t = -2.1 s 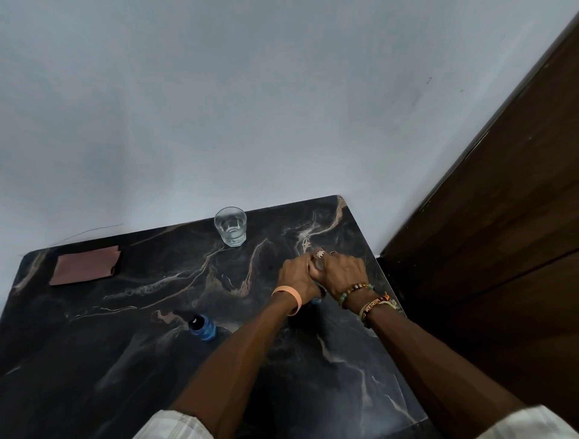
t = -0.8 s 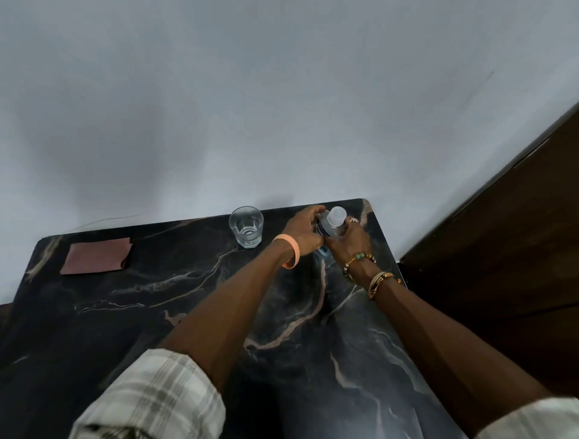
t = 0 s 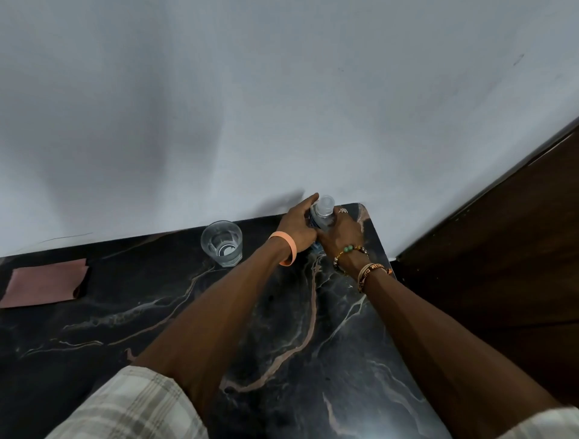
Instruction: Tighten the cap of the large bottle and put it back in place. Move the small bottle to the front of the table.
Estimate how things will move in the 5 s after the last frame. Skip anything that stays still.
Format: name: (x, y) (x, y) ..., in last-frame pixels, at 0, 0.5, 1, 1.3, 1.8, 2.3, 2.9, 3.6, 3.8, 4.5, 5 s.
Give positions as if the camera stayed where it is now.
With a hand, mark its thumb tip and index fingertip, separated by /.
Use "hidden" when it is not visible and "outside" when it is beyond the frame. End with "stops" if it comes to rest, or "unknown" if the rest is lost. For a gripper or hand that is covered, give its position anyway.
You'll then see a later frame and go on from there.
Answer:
left hand: (313, 238)/(315, 198) (281, 219)/(282, 175) (112, 274)/(135, 244) (110, 436)/(113, 369) (184, 411)/(172, 377) (179, 402)/(171, 378) (177, 401)/(171, 382) (181, 398)/(173, 374) (181, 397)/(173, 375) (175, 392)/(170, 376) (170, 398)/(173, 370)
right hand: (311, 224)/(323, 215) (326, 232)/(356, 193) (177, 335)/(177, 266) (148, 432)/(150, 349) (167, 401)/(170, 384) (162, 403)/(170, 376) (151, 407)/(161, 383) (158, 399)/(169, 370) (157, 398)/(166, 356) (151, 400)/(177, 373) (166, 409)/(179, 369)

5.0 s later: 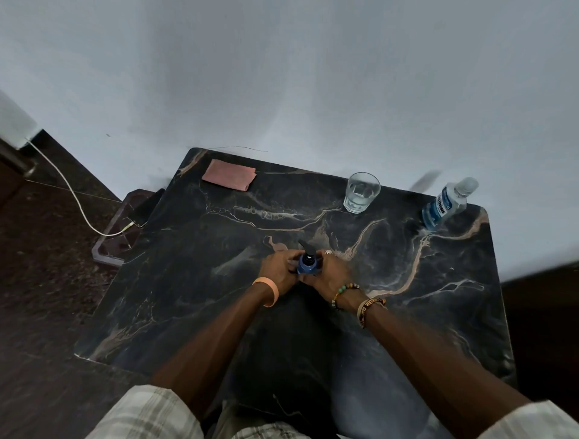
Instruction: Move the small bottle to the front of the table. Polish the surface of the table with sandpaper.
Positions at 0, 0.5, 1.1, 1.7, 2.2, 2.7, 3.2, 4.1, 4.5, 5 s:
small blue spray bottle: (308, 263) (306, 255) (307, 175) (301, 170) (301, 176) stops
pink folded sandpaper: (229, 175) (229, 175) (229, 175) (229, 175) (229, 175) (229, 175) (230, 174) (235, 197) (245, 266) (254, 282)
left hand: (302, 274)/(308, 258) (298, 263)/(307, 251) (292, 192)/(301, 171) (290, 186)/(294, 169) (287, 193)/(294, 176) (271, 187)/(273, 176) (221, 175)/(209, 172) (225, 194)/(228, 187) (210, 262)/(210, 243) (220, 311)/(210, 269)
right hand: (299, 279)/(310, 260) (297, 265)/(307, 254) (299, 183)/(309, 174) (304, 183)/(306, 167) (300, 187)/(306, 171) (294, 196)/(299, 199) (246, 187)/(245, 174) (242, 204)/(237, 183) (247, 273)/(240, 257) (244, 298)/(229, 278)

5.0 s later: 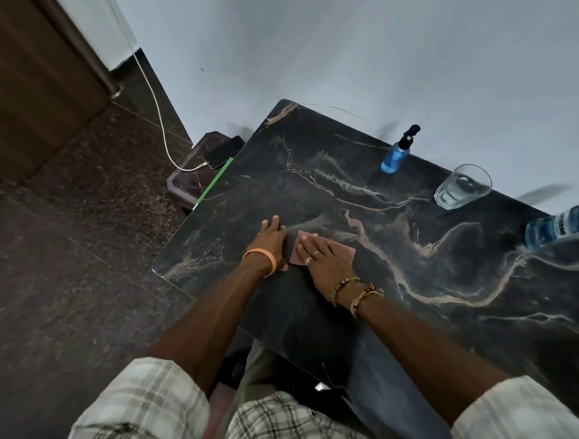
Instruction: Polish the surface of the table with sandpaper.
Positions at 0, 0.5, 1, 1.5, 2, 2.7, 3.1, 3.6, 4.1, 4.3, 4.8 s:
pink folded sandpaper: (322, 252) (333, 224) (320, 229) (317, 239) (315, 258) (318, 251) (283, 257) (257, 243) (268, 259) (315, 241) (367, 287)
left hand: (283, 269)/(280, 226) (282, 270)/(280, 227) (283, 269)/(281, 231) (283, 268)/(282, 234) (278, 256)/(280, 228) (243, 210)/(246, 207) (250, 227)/(251, 223) (225, 235)/(227, 230) (246, 234)/(248, 228) (264, 234)/(267, 226) (330, 261)/(337, 253)
right hand: (311, 264)/(300, 241) (323, 232)/(316, 210) (307, 239)/(301, 217) (293, 253)/(294, 226) (300, 273)/(294, 246) (305, 262)/(299, 236) (270, 269)/(260, 246) (240, 254)/(229, 232) (257, 276)/(244, 253) (304, 254)/(295, 230) (352, 299)/(349, 272)

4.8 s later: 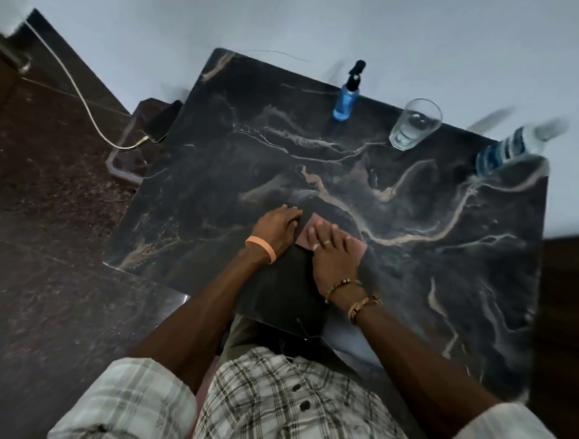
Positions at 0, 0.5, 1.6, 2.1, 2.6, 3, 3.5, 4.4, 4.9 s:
pink folded sandpaper: (331, 240) (370, 255) (372, 253) (372, 235) (354, 243) (362, 236) (354, 182) (307, 165) (383, 275)
left hand: (291, 221)/(298, 212) (322, 225)/(331, 217) (350, 227)/(355, 228) (344, 218)/(348, 220) (339, 213)/(346, 217) (336, 198)/(342, 196) (324, 178)/(334, 174) (231, 162)/(236, 158) (319, 202)/(329, 199)
right hand: (318, 254)/(312, 228) (353, 264)/(352, 239) (345, 258)/(351, 232) (348, 235)/(356, 214) (321, 242)/(334, 218) (339, 236)/(351, 214) (334, 189)/(338, 169) (296, 171)/(289, 157) (368, 289)/(369, 272)

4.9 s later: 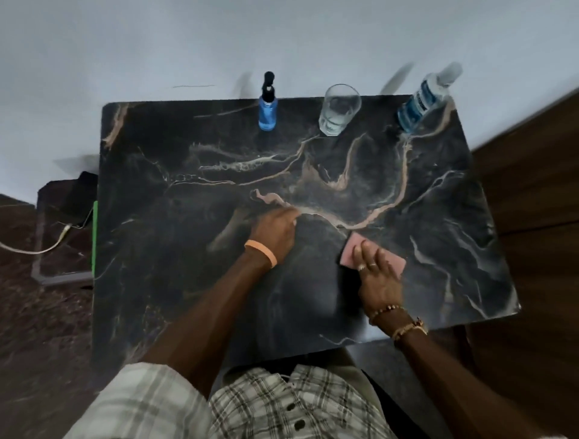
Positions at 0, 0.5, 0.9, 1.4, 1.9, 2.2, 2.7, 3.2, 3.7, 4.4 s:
pink folded sandpaper: (373, 258) (395, 274) (299, 234) (205, 237) (301, 237) (309, 263) (379, 265) (462, 243) (500, 249) (482, 248)
left hand: (289, 220)/(296, 212) (304, 229)/(313, 222) (244, 228)/(252, 223) (168, 250)/(172, 241) (219, 231)/(225, 223) (257, 218)/(259, 212) (342, 203)/(342, 217) (460, 234)/(462, 227) (507, 227)/(511, 221) (477, 220)/(480, 216)
right hand: (368, 277)/(359, 259) (388, 290)/(381, 266) (295, 255)/(280, 234) (199, 267)/(184, 259) (297, 251)/(281, 233) (320, 253)/(307, 242) (388, 266)/(380, 252) (463, 267)/(465, 240) (513, 270)/(506, 256) (494, 261)/(495, 260)

